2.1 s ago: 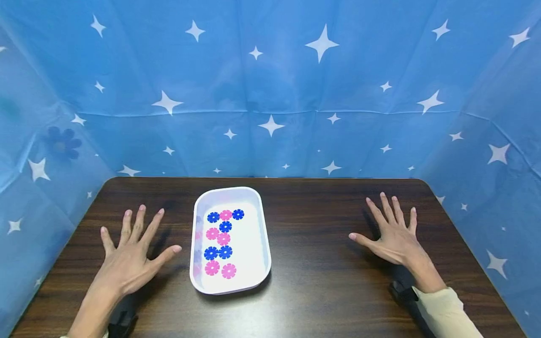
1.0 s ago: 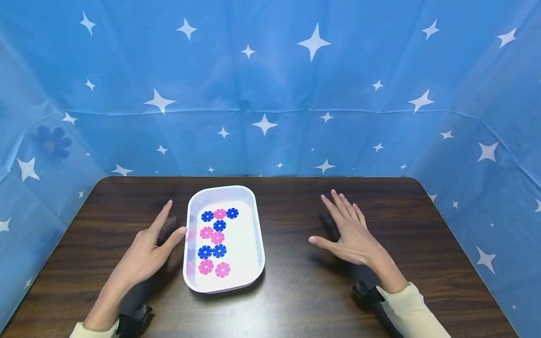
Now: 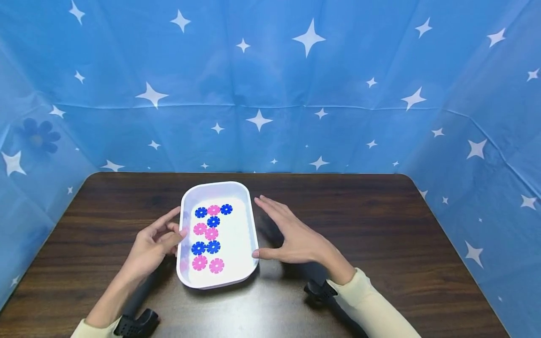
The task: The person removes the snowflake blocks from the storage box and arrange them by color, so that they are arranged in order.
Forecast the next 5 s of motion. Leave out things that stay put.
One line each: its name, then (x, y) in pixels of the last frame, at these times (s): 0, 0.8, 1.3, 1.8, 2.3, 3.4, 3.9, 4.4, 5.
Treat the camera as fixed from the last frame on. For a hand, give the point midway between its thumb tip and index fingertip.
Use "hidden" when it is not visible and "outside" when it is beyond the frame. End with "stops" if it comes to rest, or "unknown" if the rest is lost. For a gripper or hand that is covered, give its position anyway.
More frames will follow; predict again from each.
pink snowflake block: (216, 266) (216, 266) (216, 266) (216, 266) (219, 268) (214, 251) (229, 240) (245, 229) (271, 218)
right hand: (250, 222) (212, 237) (209, 253) (214, 260) (217, 263) (212, 247) (226, 237) (241, 225) (266, 216)

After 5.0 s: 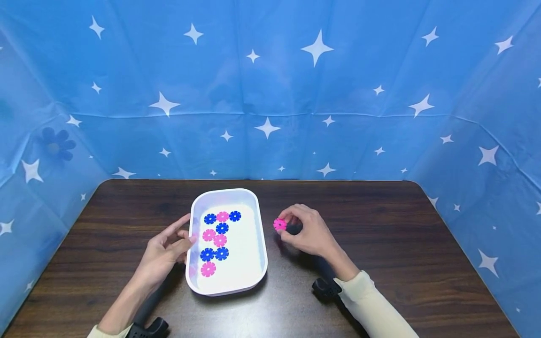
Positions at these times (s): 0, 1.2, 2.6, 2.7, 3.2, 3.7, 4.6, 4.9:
pink snowflake block: (280, 224) (310, 218) stops
right hand: (274, 222) (300, 216) (278, 218) (274, 218) (254, 221) (235, 229) (208, 257) (206, 264)

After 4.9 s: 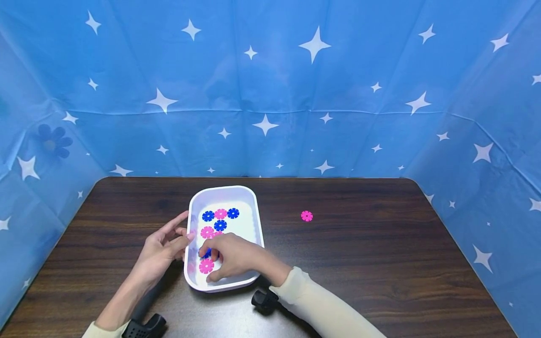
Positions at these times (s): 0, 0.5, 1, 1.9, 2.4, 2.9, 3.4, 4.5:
pink snowflake block: (206, 267) (208, 268) (209, 268) (231, 244) (255, 230) (284, 218) (302, 218) (320, 216)
right hand: (205, 261) (206, 263) (207, 263) (226, 240) (250, 227) (277, 216) (293, 215) (310, 213)

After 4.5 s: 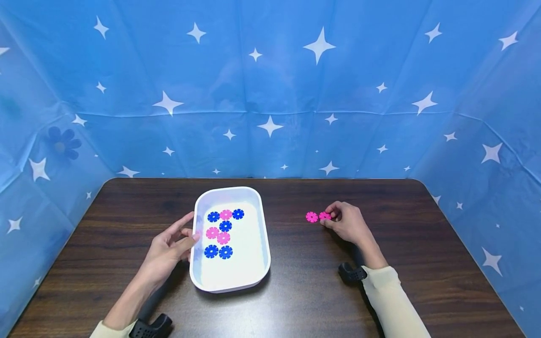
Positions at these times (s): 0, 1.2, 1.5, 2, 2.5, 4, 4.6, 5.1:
right hand: (314, 214) (289, 210) (277, 209) (258, 210) (235, 214) (221, 234) (222, 237) (224, 238)

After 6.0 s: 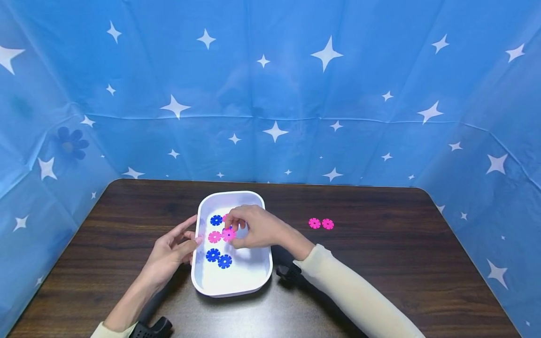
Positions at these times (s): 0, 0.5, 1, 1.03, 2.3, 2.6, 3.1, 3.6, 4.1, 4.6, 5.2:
pink snowflake block: (229, 235) (243, 232) (265, 229) (266, 229) (316, 220) (326, 217) (340, 220) (341, 223) stops
right hand: (227, 231) (240, 230) (260, 226) (261, 226) (308, 217) (318, 215) (330, 217) (331, 219) (331, 216) (320, 213) (296, 215)

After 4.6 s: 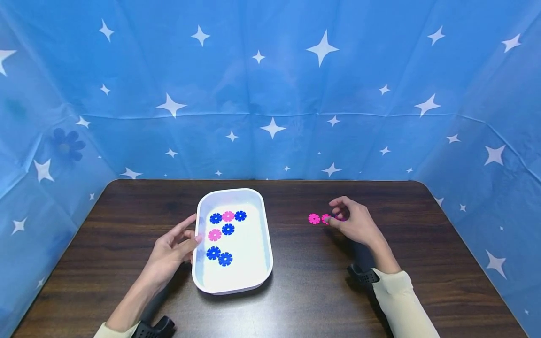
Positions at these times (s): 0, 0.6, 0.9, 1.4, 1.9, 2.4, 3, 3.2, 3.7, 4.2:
right hand: (319, 210) (295, 211) (280, 212) (255, 207) (232, 205) (217, 209) (212, 223) (212, 226) (214, 231) (214, 232)

